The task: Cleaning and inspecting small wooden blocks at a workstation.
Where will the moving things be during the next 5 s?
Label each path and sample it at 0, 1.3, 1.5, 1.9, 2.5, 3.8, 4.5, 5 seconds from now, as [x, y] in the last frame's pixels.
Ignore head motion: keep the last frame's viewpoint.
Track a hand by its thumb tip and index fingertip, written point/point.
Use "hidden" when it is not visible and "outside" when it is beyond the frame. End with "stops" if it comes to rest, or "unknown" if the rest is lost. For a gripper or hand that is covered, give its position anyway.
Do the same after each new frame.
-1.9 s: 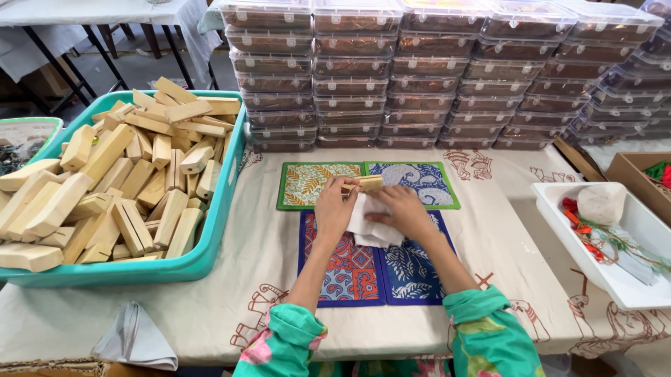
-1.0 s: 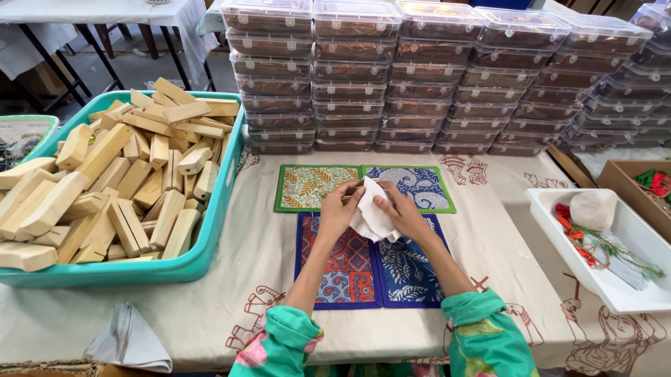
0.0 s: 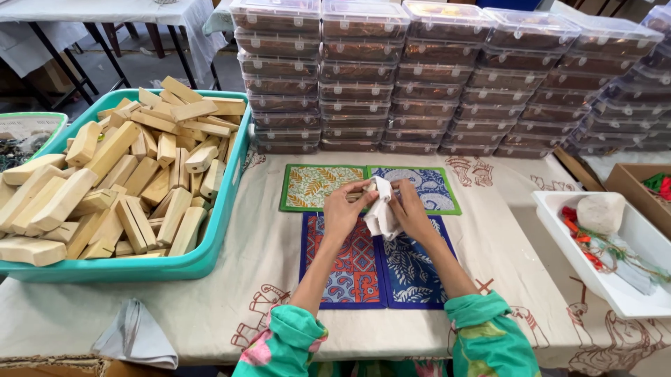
white wiping cloth: [382, 209] [396, 189] [417, 184] [419, 188] [403, 189] [404, 196] [410, 191] [423, 182]
small wooden block: hidden [367, 184] [392, 197] [401, 201] [398, 202] [384, 206] [384, 190] [403, 197]
small wooden block: hidden hidden [389, 190] hidden hidden [383, 194] [376, 178] [399, 188]
left hand: [376, 194]/[368, 183] [361, 180]/[354, 173] [386, 196]/[374, 189] [403, 213]/[392, 198] [406, 217]/[391, 197] [370, 185]/[366, 181] [365, 183]/[357, 176] [393, 202]/[381, 191]
right hand: [389, 194]/[392, 188] [393, 184]/[391, 177] [419, 174]/[412, 173] [424, 176]/[408, 177] [412, 178]/[391, 183] [405, 182]/[397, 192] [430, 175]/[401, 170] [432, 173]/[409, 169]

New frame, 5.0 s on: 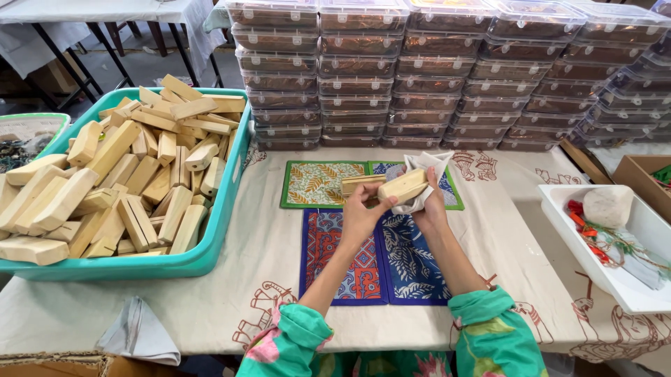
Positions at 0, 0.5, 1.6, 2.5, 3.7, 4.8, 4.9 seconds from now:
white wiping cloth: [425, 176] [413, 186] [403, 190] [404, 196] [403, 184] [429, 181] [422, 189]
small wooden block: [405, 192] [395, 181] [383, 176] [377, 240] stops
small wooden block: [401, 182] hidden [392, 172] [383, 190] [388, 170] [413, 187] [404, 177]
left hand: [395, 197]/[383, 186] [390, 194]/[375, 187] [398, 203]/[385, 183] [376, 188]/[367, 183] [397, 200]/[362, 159] [399, 203]/[394, 182] [394, 198]/[387, 178]
right hand: [434, 167]/[411, 163] [429, 170]/[401, 162] [396, 179]/[393, 171] [395, 181]/[392, 189] [399, 178]/[387, 176] [442, 173]/[418, 165] [440, 173]/[417, 164]

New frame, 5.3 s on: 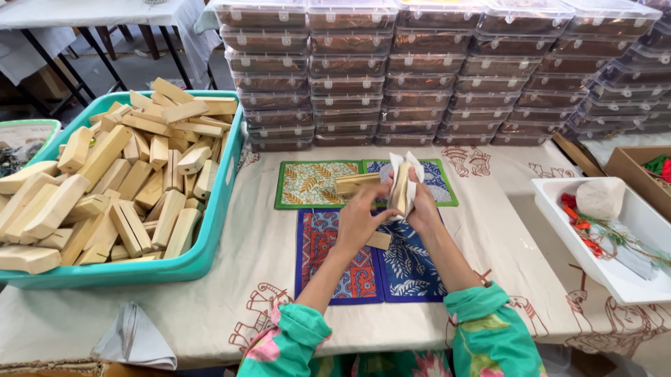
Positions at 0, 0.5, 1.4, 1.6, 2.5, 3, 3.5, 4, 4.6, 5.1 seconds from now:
white wiping cloth: [409, 178] [396, 187] [394, 185] [399, 188] [418, 173] [413, 173] [389, 188] [419, 176] [402, 183] [394, 187]
small wooden block: [376, 239] [376, 239] [376, 239] [376, 239] [376, 239] [376, 239] [376, 239] [376, 239] [376, 239] [377, 222]
small wooden block: [402, 188] [367, 177] [373, 180] [378, 180] [406, 202] [400, 196] [362, 179] [402, 201] [383, 168] [388, 211]
left hand: [397, 212]/[381, 187] [381, 187]/[353, 156] [393, 210]/[356, 160] [389, 197]/[365, 164] [411, 218]/[405, 190] [403, 220]/[401, 199] [389, 208]/[357, 159] [392, 206]/[391, 188] [387, 207]/[357, 175] [389, 228]/[387, 213]
right hand: [415, 168]/[392, 173] [391, 177]/[384, 176] [388, 179]/[379, 178] [396, 177]/[388, 180] [423, 167]/[416, 169] [417, 169]/[397, 174] [385, 181]/[376, 179] [417, 169]/[412, 170] [399, 173]/[391, 169] [392, 185]/[397, 187]

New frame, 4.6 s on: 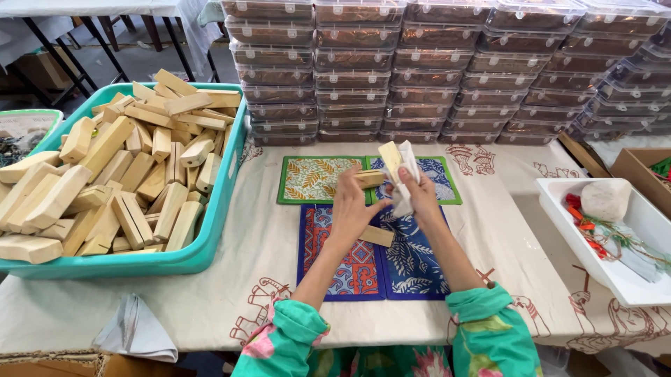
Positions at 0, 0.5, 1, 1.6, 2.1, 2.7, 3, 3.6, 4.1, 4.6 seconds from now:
white wiping cloth: [406, 180] [398, 184] [404, 175] [421, 170] [392, 181] [420, 175] [392, 186] [403, 183] [423, 171] [380, 189]
small wooden block: [375, 236] [382, 218] [364, 172] [415, 194] [374, 169] [410, 209] [385, 168] [382, 173] [406, 199] [358, 172]
small wooden block: [392, 162] [395, 206] [383, 214] stops
left hand: [391, 204]/[362, 171] [393, 225]/[391, 209] [346, 167]/[331, 165] [412, 211]/[393, 178] [394, 206]/[344, 161] [403, 221]/[393, 182] [393, 200]/[351, 159] [352, 170]/[352, 158] [397, 212]/[389, 179] [385, 203]/[339, 156]
right hand: [403, 169]/[395, 166] [396, 182]/[401, 184] [422, 161]/[401, 164] [429, 161]/[411, 162] [391, 175]/[381, 174] [422, 168]/[411, 175] [401, 170]/[383, 173] [401, 170]/[392, 176] [418, 166]/[414, 168] [378, 184]/[372, 181]

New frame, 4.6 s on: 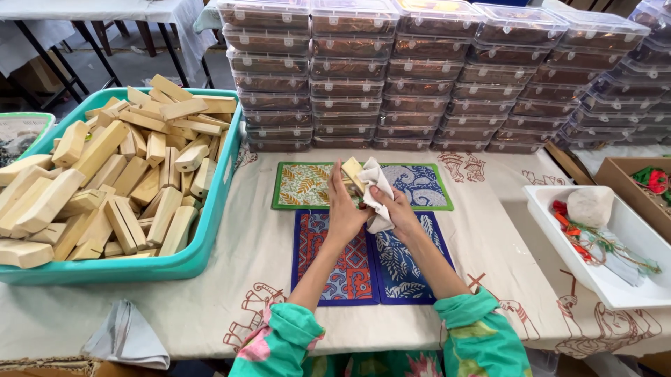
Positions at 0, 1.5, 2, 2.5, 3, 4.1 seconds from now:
white wiping cloth: [377, 194] [412, 178] [390, 186] [387, 187] [396, 182] [271, 139]
small wooden block: [355, 176] [395, 198] [377, 184] [387, 201] [389, 201] [384, 196]
left hand: [383, 207]/[338, 160] [400, 214]/[390, 175] [393, 218]/[366, 167] [376, 192]/[337, 159] [366, 187]/[345, 163] [275, 142]/[259, 127]
right hand: [375, 188]/[369, 186] [412, 177]/[405, 176] [392, 179]/[384, 177] [393, 188]/[393, 182] [405, 188]/[403, 176] [372, 210]/[393, 172]

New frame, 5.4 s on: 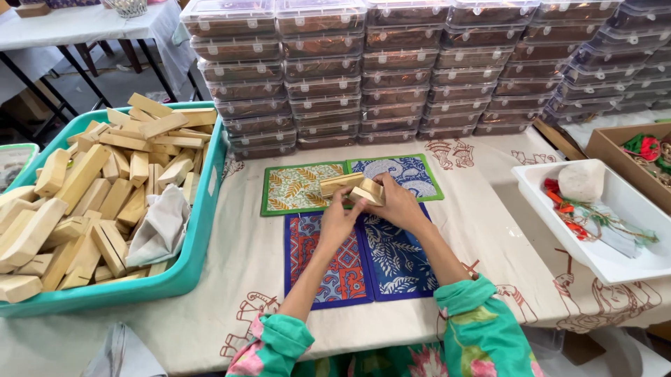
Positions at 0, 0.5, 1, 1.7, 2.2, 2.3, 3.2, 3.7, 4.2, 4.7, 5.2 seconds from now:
small wooden block: [371, 187] [374, 186] [373, 189] [370, 195] [370, 190] [366, 194] [362, 207] stops
small wooden block: [364, 197] [344, 189] [350, 196] [357, 193] [362, 186] [359, 191] [358, 201] stops
slotted wooden block: [341, 184] [341, 184] [341, 184] [341, 184] [341, 184] [341, 184] [341, 184] [344, 181] [361, 187] stops
left hand: [367, 201]/[348, 189] [343, 188]/[329, 174] [351, 200]/[344, 186] [360, 202]/[351, 188] [364, 210]/[343, 182] [360, 212]/[338, 181] [349, 212]/[339, 193] [339, 191]/[335, 171] [350, 194]/[349, 166] [356, 204]/[351, 184] [356, 219]/[351, 189]
right hand: [364, 206]/[376, 180] [358, 205]/[376, 172] [365, 189]/[368, 175] [366, 188]/[367, 174] [376, 187]/[375, 170] [376, 196]/[377, 174] [376, 215]/[374, 198] stops

